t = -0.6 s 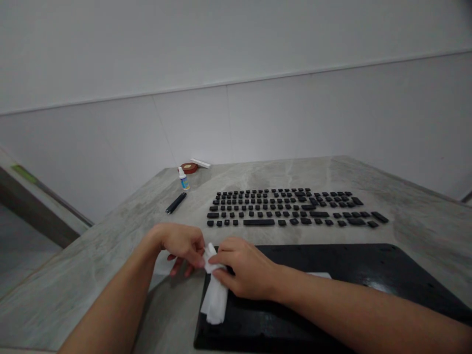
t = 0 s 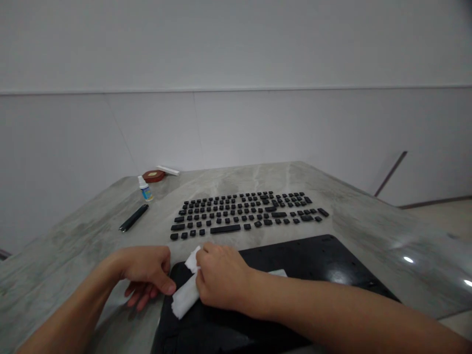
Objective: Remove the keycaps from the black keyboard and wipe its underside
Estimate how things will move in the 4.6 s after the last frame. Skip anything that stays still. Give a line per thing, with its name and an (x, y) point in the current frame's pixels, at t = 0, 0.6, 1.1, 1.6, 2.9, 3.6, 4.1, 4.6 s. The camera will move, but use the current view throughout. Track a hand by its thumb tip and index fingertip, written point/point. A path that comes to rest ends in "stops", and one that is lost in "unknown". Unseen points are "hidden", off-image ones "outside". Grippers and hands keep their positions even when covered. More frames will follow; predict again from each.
white cleaning wipe: (187, 286) (338, 259) (301, 263) (204, 285) (156, 322) (244, 313) (287, 313) (363, 288)
left hand: (172, 298)/(150, 296) (173, 296)/(149, 295) (176, 286)/(150, 294) (158, 301)/(152, 298) (175, 278)/(157, 294) (185, 277)/(164, 281) outside/(237, 347) unknown
right hand: (200, 274)/(200, 267) (342, 250)/(335, 251) (309, 256)/(301, 257) (211, 282)/(207, 270) (161, 322)/(166, 308) (241, 353)/(248, 326) (295, 311)/(295, 313) (376, 285)/(374, 296)

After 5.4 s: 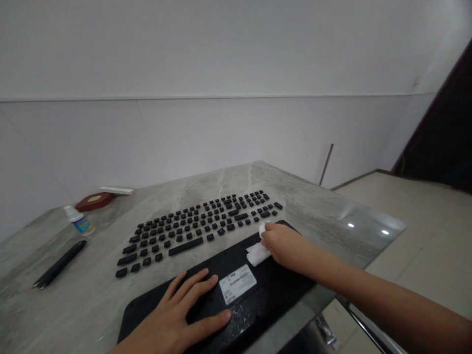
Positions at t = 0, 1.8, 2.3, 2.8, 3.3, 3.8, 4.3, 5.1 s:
white cleaning wipe: (259, 249) (270, 316) (331, 275) (331, 273) (265, 328) outside outside outside
right hand: (269, 240)/(267, 247) (270, 321)/(266, 308) (332, 265)/(320, 261) (331, 269)/(318, 263) (264, 323)/(256, 318) outside outside outside/(108, 346)

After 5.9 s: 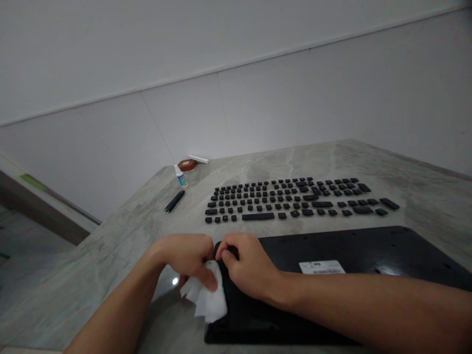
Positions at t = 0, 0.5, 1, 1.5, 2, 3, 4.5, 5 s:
white cleaning wipe: (206, 294) (196, 297) (201, 288) (200, 290) (217, 313) (215, 293) (226, 248) (240, 251)
left hand: (212, 292)/(193, 279) (201, 299)/(189, 285) (209, 285)/(194, 276) (212, 288)/(194, 274) (226, 328)/(207, 290) (214, 271)/(199, 277) (229, 307)/(202, 302) (222, 317)/(204, 304)
right hand: (225, 257)/(217, 265) (225, 260)/(218, 268) (216, 317)/(223, 312) (219, 311)/(227, 321) (231, 249)/(234, 264) (213, 286)/(213, 276) (230, 253)/(227, 244) (240, 253)/(248, 243)

